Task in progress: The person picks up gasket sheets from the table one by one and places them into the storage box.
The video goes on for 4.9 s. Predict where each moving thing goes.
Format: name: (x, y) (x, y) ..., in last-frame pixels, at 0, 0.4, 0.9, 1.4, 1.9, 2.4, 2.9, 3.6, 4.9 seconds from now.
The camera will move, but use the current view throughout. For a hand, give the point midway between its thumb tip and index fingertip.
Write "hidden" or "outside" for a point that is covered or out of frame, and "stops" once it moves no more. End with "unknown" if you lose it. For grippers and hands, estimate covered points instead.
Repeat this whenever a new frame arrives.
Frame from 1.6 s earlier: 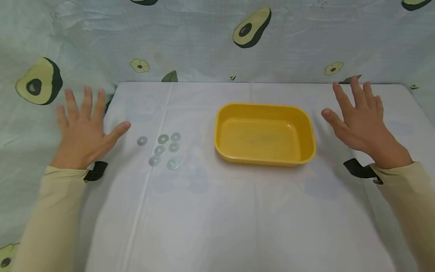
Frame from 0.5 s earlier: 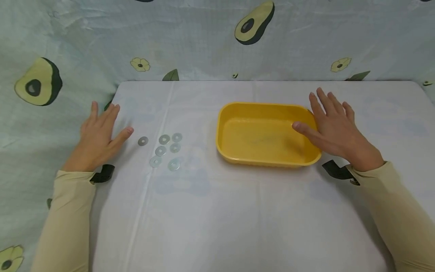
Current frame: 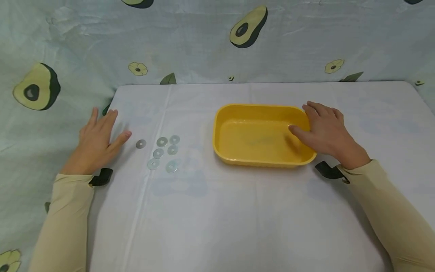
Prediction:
right hand: (294, 117) (302, 118) (306, 121) stops

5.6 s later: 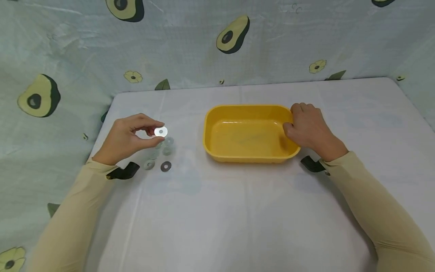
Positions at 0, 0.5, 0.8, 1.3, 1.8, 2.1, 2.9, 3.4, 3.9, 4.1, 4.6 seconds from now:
round metal washer gasket: (161, 131) (186, 124) (201, 121) (221, 117) (244, 111) (261, 118) (273, 141) (277, 151) stops
left hand: (160, 135) (185, 127) (200, 123) (220, 120) (244, 114) (260, 121) (274, 143) (277, 153) (274, 144) (272, 140) (261, 137)

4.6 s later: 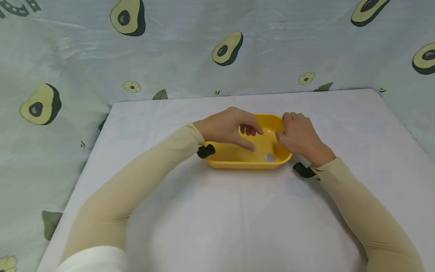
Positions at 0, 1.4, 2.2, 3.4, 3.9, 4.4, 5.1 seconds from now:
left hand: (254, 144) (156, 145) (154, 150) stops

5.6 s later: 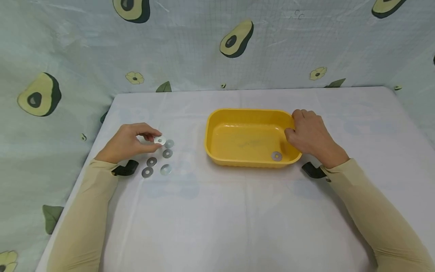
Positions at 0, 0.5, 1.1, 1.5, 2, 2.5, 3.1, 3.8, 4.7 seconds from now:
round metal washer gasket: (160, 141) (169, 138) (185, 132) (198, 125) (212, 123) (226, 117) (243, 118) (256, 122) (267, 130)
left hand: (157, 142) (167, 141) (183, 134) (195, 127) (209, 126) (224, 121) (240, 122) (253, 125) (264, 133)

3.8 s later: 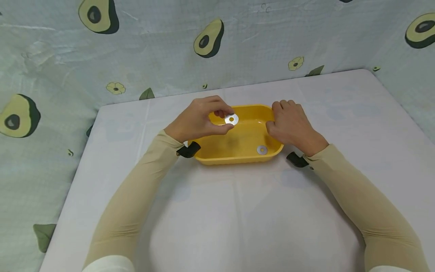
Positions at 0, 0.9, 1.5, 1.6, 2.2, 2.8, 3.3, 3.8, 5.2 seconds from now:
round metal washer gasket: (231, 119) (244, 126) (250, 134) (250, 135) (251, 138) (250, 143) (249, 148) (251, 152) (250, 152)
left hand: (229, 122) (243, 129) (248, 136) (248, 136) (249, 141) (248, 145) (248, 150) (249, 154) (238, 140)

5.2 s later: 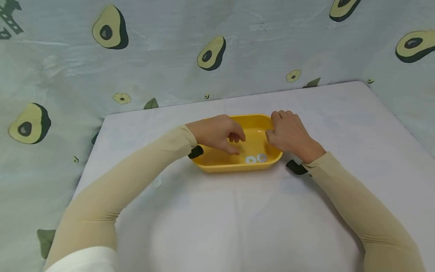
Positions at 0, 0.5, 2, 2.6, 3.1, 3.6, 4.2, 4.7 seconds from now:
left hand: (238, 148) (212, 137) (157, 146) (159, 151) (159, 153) stops

